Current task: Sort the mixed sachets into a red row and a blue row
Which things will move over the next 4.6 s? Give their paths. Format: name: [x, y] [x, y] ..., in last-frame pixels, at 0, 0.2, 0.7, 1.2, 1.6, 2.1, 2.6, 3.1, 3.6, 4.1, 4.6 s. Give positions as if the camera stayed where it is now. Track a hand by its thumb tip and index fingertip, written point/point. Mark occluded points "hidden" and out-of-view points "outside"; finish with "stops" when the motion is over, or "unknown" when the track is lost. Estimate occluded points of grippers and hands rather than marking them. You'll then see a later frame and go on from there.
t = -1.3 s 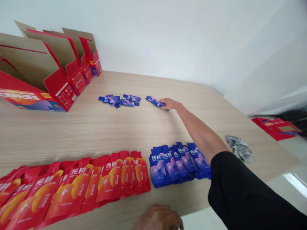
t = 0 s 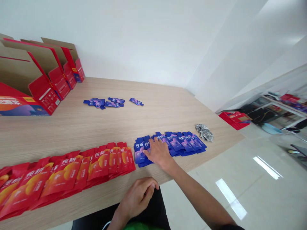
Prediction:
blue sachet: [160, 139] [160, 138] [158, 134] [160, 135] [162, 137] [162, 137] [162, 129] [162, 129] [159, 129] [163, 127] [205, 133]
blue sachet: [148, 146] [148, 146] [148, 146] [148, 146] [148, 146] [148, 146] [143, 144] [151, 130] stops
left hand: [155, 183]/[158, 192] [154, 183]/[158, 192] [154, 184]/[158, 192] [151, 185]/[155, 191] [151, 185]/[155, 192] [150, 186]/[155, 192] [149, 186]/[155, 192] [147, 171]/[151, 157] stops
right hand: [144, 150]/[149, 142] [143, 150]/[149, 142] [149, 134]/[154, 131] [154, 129]/[154, 128] [156, 134]/[156, 134] [155, 133]/[156, 133] [141, 137]/[140, 135] [145, 132]/[145, 128] [157, 129]/[158, 125] [162, 123]/[164, 125] [203, 126]/[206, 131]

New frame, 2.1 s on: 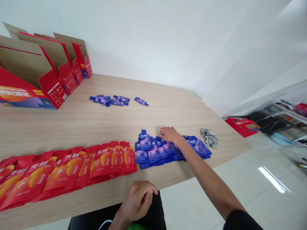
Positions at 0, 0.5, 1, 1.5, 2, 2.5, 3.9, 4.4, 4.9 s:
blue sachet: [166, 139] [167, 131] [167, 131] [163, 130] [168, 129] [212, 139] [206, 145] hidden hidden
blue sachet: [146, 141] [146, 145] [155, 131] [156, 131] [156, 131] [156, 131] [153, 129] [183, 126] [193, 141]
left hand: [152, 189]/[156, 196] [151, 189]/[156, 196] [148, 173]/[153, 159] [149, 174]/[154, 159] [148, 174]/[153, 160] [149, 174]/[153, 160] [149, 175]/[155, 163] stops
right hand: [159, 135]/[159, 134] [144, 137]/[143, 135] [149, 132]/[148, 128] [161, 130]/[161, 126] [166, 124]/[168, 127] [209, 131]/[212, 136] [151, 134]/[153, 125] [179, 129]/[180, 122] [190, 143]/[191, 138]

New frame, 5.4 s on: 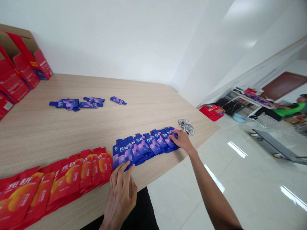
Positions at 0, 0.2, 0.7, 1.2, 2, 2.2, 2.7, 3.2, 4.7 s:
blue sachet: [118, 100] [118, 100] [113, 100] [119, 104] [129, 109] [132, 112] [132, 151] [132, 152] hidden
blue sachet: [89, 105] [89, 105] [89, 105] [89, 105] [89, 105] [89, 105] [89, 105] [89, 105] [100, 113]
left hand: [130, 179]/[133, 166] [129, 181]/[135, 168] [134, 182]/[139, 178] unknown
right hand: [170, 135]/[171, 131] [168, 132]/[169, 129] [114, 103]/[116, 99] [122, 108]/[118, 105] [129, 114]/[133, 109] [132, 116]/[136, 111] [132, 157]/[132, 147] [129, 159]/[135, 149] [97, 120]/[98, 117]

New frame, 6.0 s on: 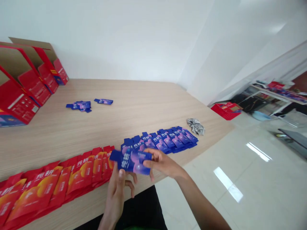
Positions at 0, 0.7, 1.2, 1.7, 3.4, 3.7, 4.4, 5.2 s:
blue sachet: [134, 161] [141, 181] [167, 150] [164, 143] hidden hidden hidden hidden
blue sachet: [104, 102] [104, 102] [104, 102] [104, 102] [106, 105] [121, 110] [140, 166] [141, 168]
left hand: [124, 169]/[127, 163] [129, 166]/[131, 178] [133, 171]/[145, 164] [141, 184]/[158, 182] unknown
right hand: [143, 163]/[138, 157] [136, 205]/[140, 163] [164, 158]/[166, 141] [164, 143]/[167, 137] [109, 110]/[110, 104] [123, 117]/[121, 105] [138, 181]/[140, 154] [152, 173]/[153, 189]

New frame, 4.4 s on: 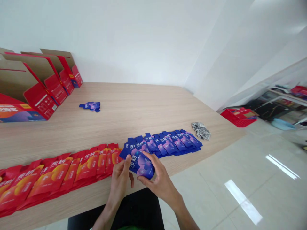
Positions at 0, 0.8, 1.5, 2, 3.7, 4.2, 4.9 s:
blue sachet: [140, 163] [141, 164] [146, 166] [156, 142] hidden hidden hidden
blue sachet: [91, 105] [91, 105] [91, 105] [91, 105] [91, 105] [92, 108] [119, 109]
left hand: [133, 156]/[132, 171] [132, 154]/[132, 169] [145, 159]/[143, 174] [127, 164]/[137, 157] [140, 193]/[139, 205] unknown
right hand: [138, 177]/[141, 152] [151, 171]/[152, 187] [152, 181]/[149, 157] [156, 145]/[160, 138] [116, 113]/[115, 113] [95, 106]/[100, 107] [126, 105]/[130, 108]

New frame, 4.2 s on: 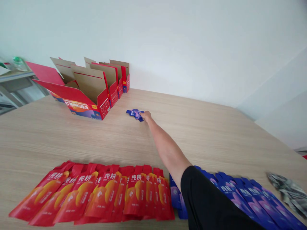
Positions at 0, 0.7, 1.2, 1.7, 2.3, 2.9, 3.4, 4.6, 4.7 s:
blue sachet: [136, 114] [181, 131] outside outside outside outside outside [260, 208] [260, 208]
right hand: [139, 113]/[142, 114] [187, 127]/[191, 131] outside [252, 228]/outside outside outside outside [250, 205]/[248, 197] [250, 204]/[248, 197]

